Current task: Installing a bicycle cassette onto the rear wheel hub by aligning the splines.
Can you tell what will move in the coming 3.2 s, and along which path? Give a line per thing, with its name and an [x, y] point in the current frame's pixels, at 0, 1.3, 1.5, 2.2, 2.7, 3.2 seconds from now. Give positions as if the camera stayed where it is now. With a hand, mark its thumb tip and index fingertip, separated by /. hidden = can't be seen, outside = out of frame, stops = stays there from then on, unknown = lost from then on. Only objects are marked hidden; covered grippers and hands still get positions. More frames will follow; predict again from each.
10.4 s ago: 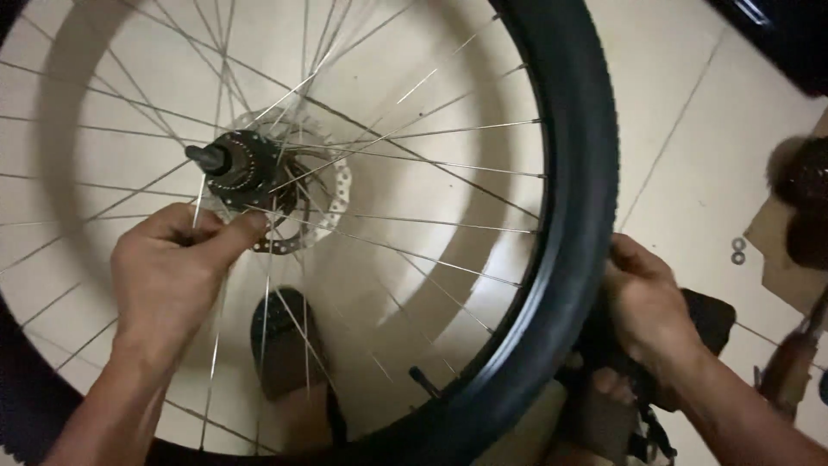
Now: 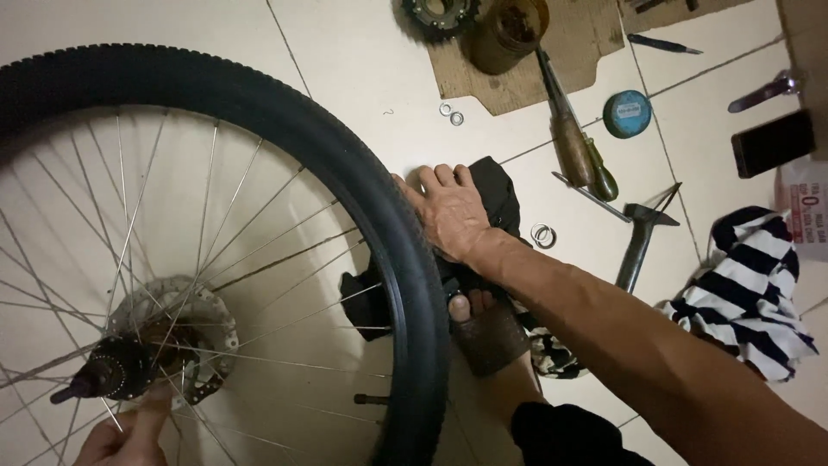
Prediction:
bicycle rear wheel with black tire: [142, 356] [184, 316] [186, 316] [188, 317] [199, 314] [192, 318]
left hand: [166, 383]/[165, 433] [188, 356]/[187, 377] [178, 368]/[177, 362] [193, 436]/[159, 414] [200, 443]/[173, 421] [196, 435]/[139, 410]
right hand: [413, 224]/[396, 177] [495, 224]/[496, 203] [507, 192]/[516, 176] [344, 327]/[330, 281] [333, 337]/[332, 271] [334, 329]/[322, 270]

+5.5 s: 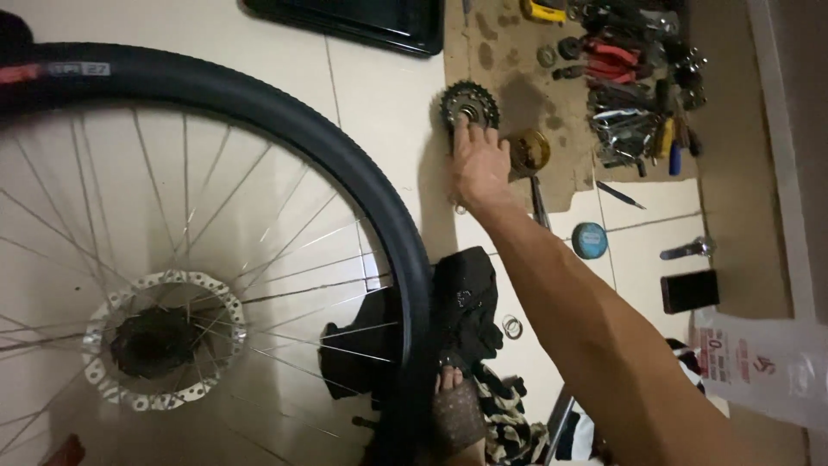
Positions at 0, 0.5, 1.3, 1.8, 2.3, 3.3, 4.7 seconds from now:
bicycle cassette sprocket cluster: [468, 109] [472, 115] [400, 190] [395, 338] hidden hidden hidden
right hand: [454, 163]/[461, 122] [464, 150]/[457, 101] [445, 194]/[432, 155] [468, 353]/[433, 276] outside unknown

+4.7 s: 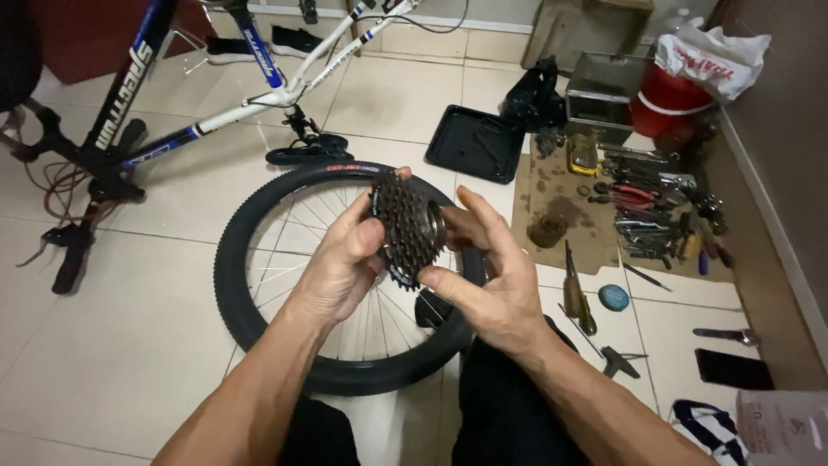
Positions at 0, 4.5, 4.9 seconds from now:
bicycle cassette sprocket cluster: [406, 230] [286, 296] [369, 199]
left hand: [378, 226]/[409, 173] [287, 336]/[304, 305] [340, 192]/[376, 162]
right hand: [426, 276]/[462, 191] [554, 217]/[543, 192] [489, 214]/[445, 200]

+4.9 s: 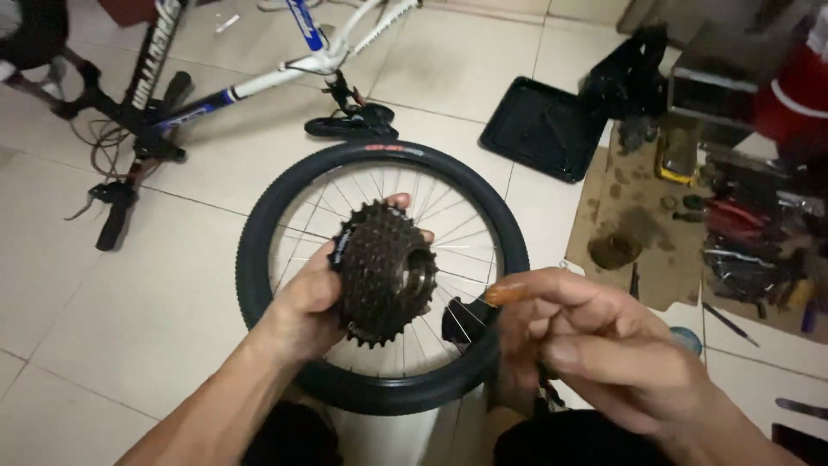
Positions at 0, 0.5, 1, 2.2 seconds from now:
bicycle cassette sprocket cluster: [383, 272] [367, 309] [384, 324] hidden
left hand: [333, 287]/[406, 201] [311, 334]/[401, 226] [359, 364]/[398, 231] unknown
right hand: [556, 349]/[490, 292] [444, 397]/[413, 324] [428, 377]/[425, 332] [640, 293]/[665, 279]

